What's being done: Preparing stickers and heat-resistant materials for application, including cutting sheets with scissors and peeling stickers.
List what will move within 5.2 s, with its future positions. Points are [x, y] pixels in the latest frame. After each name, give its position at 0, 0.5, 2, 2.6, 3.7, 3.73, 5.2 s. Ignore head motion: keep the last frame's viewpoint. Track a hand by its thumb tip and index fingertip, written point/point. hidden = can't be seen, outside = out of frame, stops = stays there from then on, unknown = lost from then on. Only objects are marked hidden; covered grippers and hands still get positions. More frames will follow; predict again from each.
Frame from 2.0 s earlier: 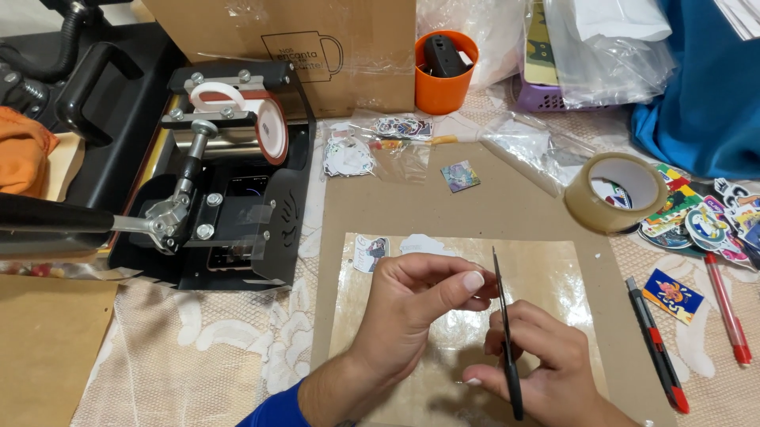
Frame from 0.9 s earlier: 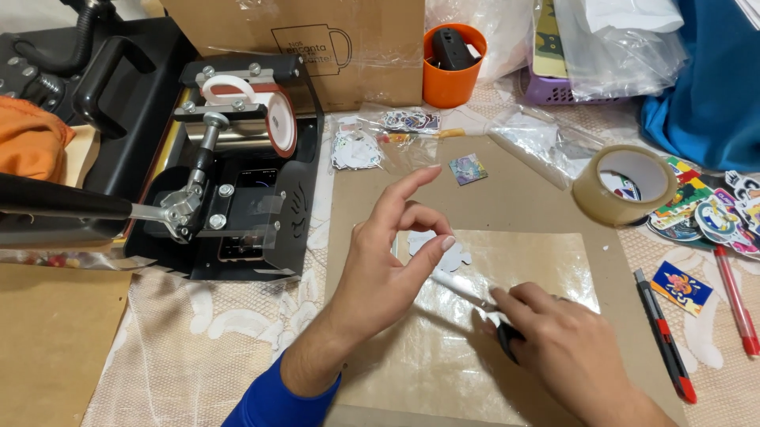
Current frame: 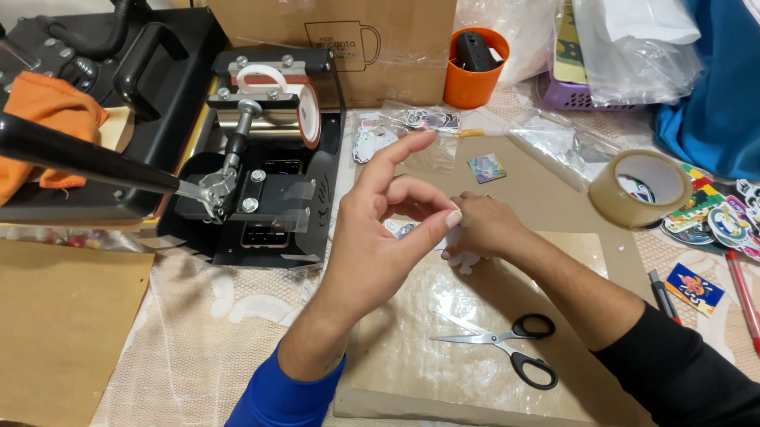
black-handled scissors: [493, 338] [493, 338] [493, 338] [493, 338] [493, 338] [493, 338] [521, 340]
straw-hat skull sticker: [463, 255] [462, 261] [483, 314] stops
small white-backed sticker: [452, 238] [480, 220] [510, 231] [503, 276] stops
piece of clear tape: [457, 213] [468, 222] [495, 229] [497, 223] [510, 235] [512, 236] [505, 255]
left hand: [454, 213]/[431, 135] [469, 228]/[453, 149] [493, 238]/[485, 172] [490, 242]/[489, 221] [498, 231]/[499, 225] [501, 235]/[503, 228] [505, 260]/[501, 264]
right hand: [443, 254]/[451, 225] [477, 223]/[466, 231] [507, 239]/[475, 250] [510, 230]/[499, 211] [523, 248]/[514, 244] [523, 248]/[515, 245] [528, 347]/[548, 347]

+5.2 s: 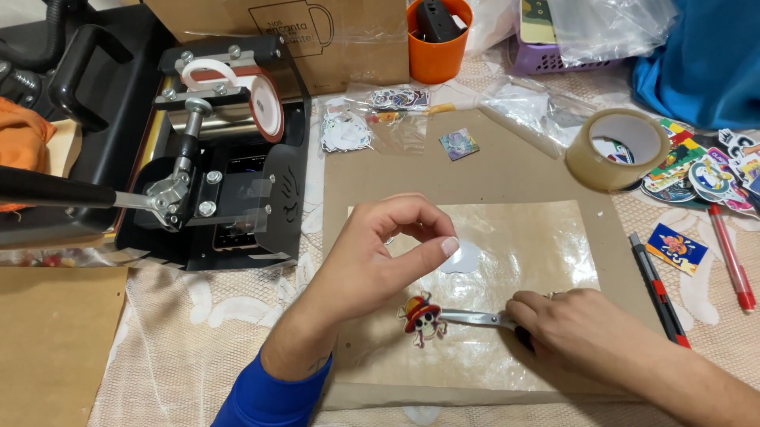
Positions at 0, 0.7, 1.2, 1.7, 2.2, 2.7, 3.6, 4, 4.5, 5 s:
black-handled scissors: [499, 319] [556, 296] [546, 307] [544, 305] [544, 303] [538, 290] [554, 296] [544, 294] [533, 284] [545, 268]
piece of clear tape: [455, 238] [463, 238] [469, 249] [469, 244] [464, 240] [454, 240] [450, 243] [465, 239] [469, 242] [455, 234]
left hand: [454, 243]/[451, 249] [453, 248]/[451, 249] [457, 257]/[454, 260] [459, 245]/[460, 248] [461, 245]/[457, 247] [453, 247]/[451, 248] [444, 246]/[445, 248] [459, 241]/[460, 180] [461, 243]/[471, 191] [450, 235]/[441, 166]
right hand: [505, 325]/[525, 324] [557, 360]/[545, 318] [541, 364]/[536, 320] [535, 362]/[531, 319] [537, 358]/[535, 320] [532, 337]/[541, 300] [559, 329]/[565, 298] [556, 307]/[558, 282] [556, 318]/[551, 287] [488, 305]/[478, 280]

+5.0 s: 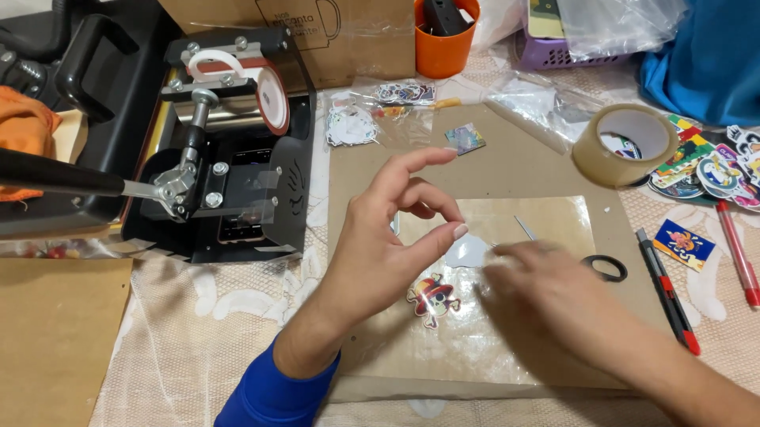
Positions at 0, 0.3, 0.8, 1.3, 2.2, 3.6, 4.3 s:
straw-hat skull sticker: [433, 298] [433, 298] [426, 305] [508, 273] [538, 241] [536, 215] [525, 222]
piece of clear tape: [465, 224] [454, 222] [449, 219] [475, 276] [509, 271] hidden hidden
left hand: [460, 225]/[452, 156] [450, 221]/[438, 150] [444, 219]/[430, 145] [468, 272]/[465, 199] [506, 275]/[476, 210] [489, 246]/[409, 154] [493, 240]/[437, 158]
right hand: [494, 299]/[484, 274] [450, 309]/[406, 295] [446, 297]/[430, 307] [562, 296]/[534, 286] [537, 282]/[523, 287] [561, 247]/[560, 249] [519, 251]/[523, 262]

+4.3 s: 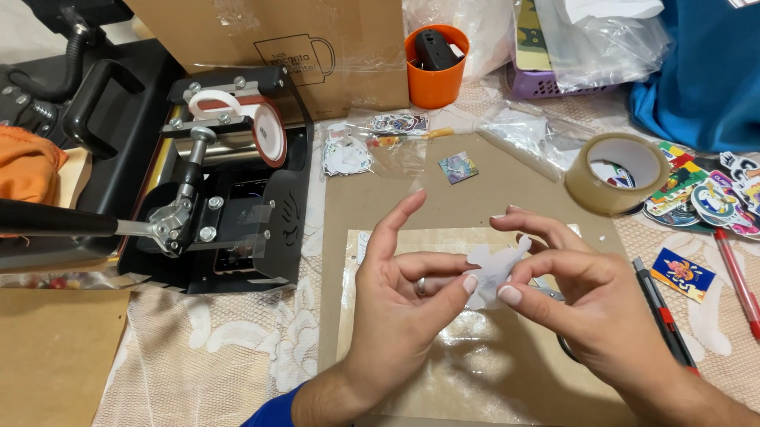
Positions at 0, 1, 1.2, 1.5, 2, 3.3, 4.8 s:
straw-hat skull sticker: [495, 272] [499, 280] [485, 262] [481, 260] [521, 334] [491, 305] [472, 266]
left hand: [475, 280]/[421, 196] [477, 292]/[424, 206] [459, 259]/[419, 194] [468, 267]/[425, 195] [500, 330]/[501, 236] [485, 308]/[474, 223] [451, 270]/[446, 201]
right hand: [505, 290]/[509, 300] [508, 284]/[529, 246] [518, 260]/[530, 218] [514, 259]/[521, 215] [533, 243]/[517, 223] [508, 315]/[518, 324] [500, 251]/[517, 288]

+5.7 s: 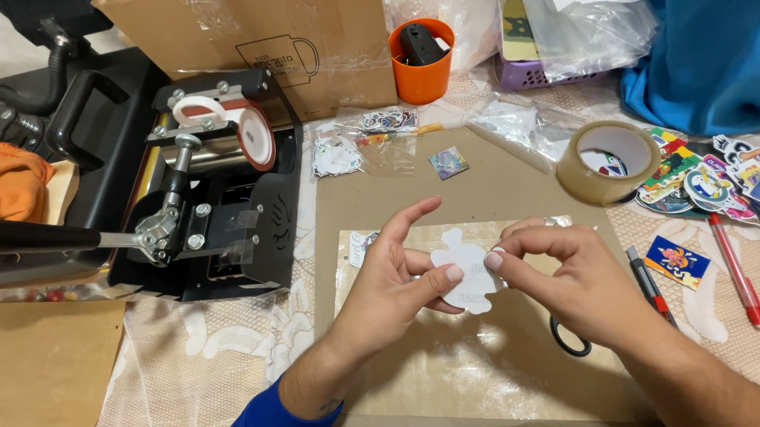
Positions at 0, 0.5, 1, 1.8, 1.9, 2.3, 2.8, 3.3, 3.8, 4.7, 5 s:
straw-hat skull sticker: [465, 272] [453, 285] [452, 278] stops
round Homer Simpson sticker: [708, 187] [708, 187] [708, 187] [708, 187] [708, 187] [724, 181] [736, 169] [439, 318] [446, 318] [472, 313] [471, 299]
round purple-gray picture sticker: hidden hidden hidden hidden hidden hidden hidden [425, 309] [424, 316] [424, 322] [420, 325]
black-and-white sticker: hidden hidden hidden hidden hidden hidden hidden [427, 340] [431, 340] [451, 306] [451, 306]
left hand: [461, 269]/[438, 200] [449, 284]/[450, 249] [392, 226]/[386, 230] [345, 284]/[343, 300] [342, 280]/[341, 296] [349, 274]/[348, 287] [343, 276]/[342, 290] [427, 311]/[440, 284] [437, 331]/[436, 294] [422, 310]/[422, 291] [422, 313]/[425, 293]
right hand: [491, 256]/[496, 281] [506, 234]/[499, 239] [547, 234]/[544, 231] outside outside [664, 222]/[692, 167] [737, 191]/[714, 179] [468, 327]/[443, 306] [473, 319]/[472, 300] [478, 305]/[471, 302] [481, 297]/[477, 278]

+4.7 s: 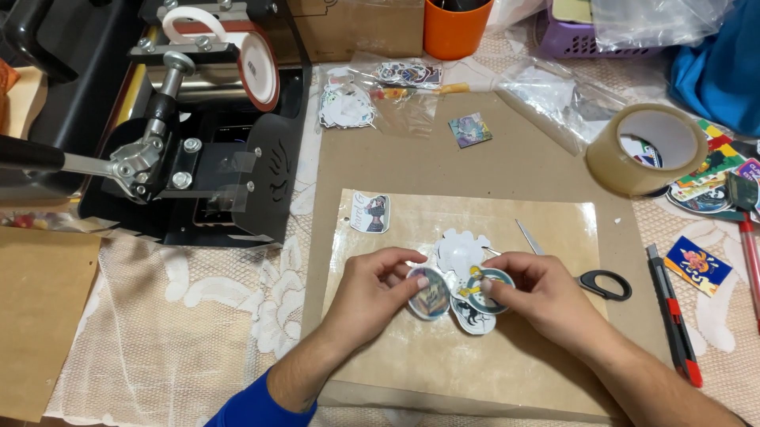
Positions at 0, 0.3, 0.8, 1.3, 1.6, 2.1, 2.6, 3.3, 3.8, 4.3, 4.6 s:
round Homer Simpson sticker: [486, 289] [484, 275] [471, 304] [449, 292] [443, 302] [443, 308] [444, 307] [442, 309] [443, 309] [444, 309] [440, 314]
left hand: [425, 280]/[427, 261] [425, 283]/[431, 263] [456, 309]/[450, 307] [434, 287]/[433, 295] [448, 301]/[462, 314] [448, 307]/[464, 322] [446, 306]/[461, 323] [447, 306]/[465, 325] [446, 306]/[462, 328] [451, 312]/[447, 301] [453, 320]/[443, 287]
right hand: [484, 282]/[477, 277] [488, 274]/[485, 254] [477, 299]/[463, 265] [483, 304]/[464, 286] [472, 314]/[469, 289] [487, 312]/[469, 301] [484, 316]/[470, 306] [472, 326]/[467, 312] [474, 328]/[468, 313] [478, 383]/[478, 385] outside

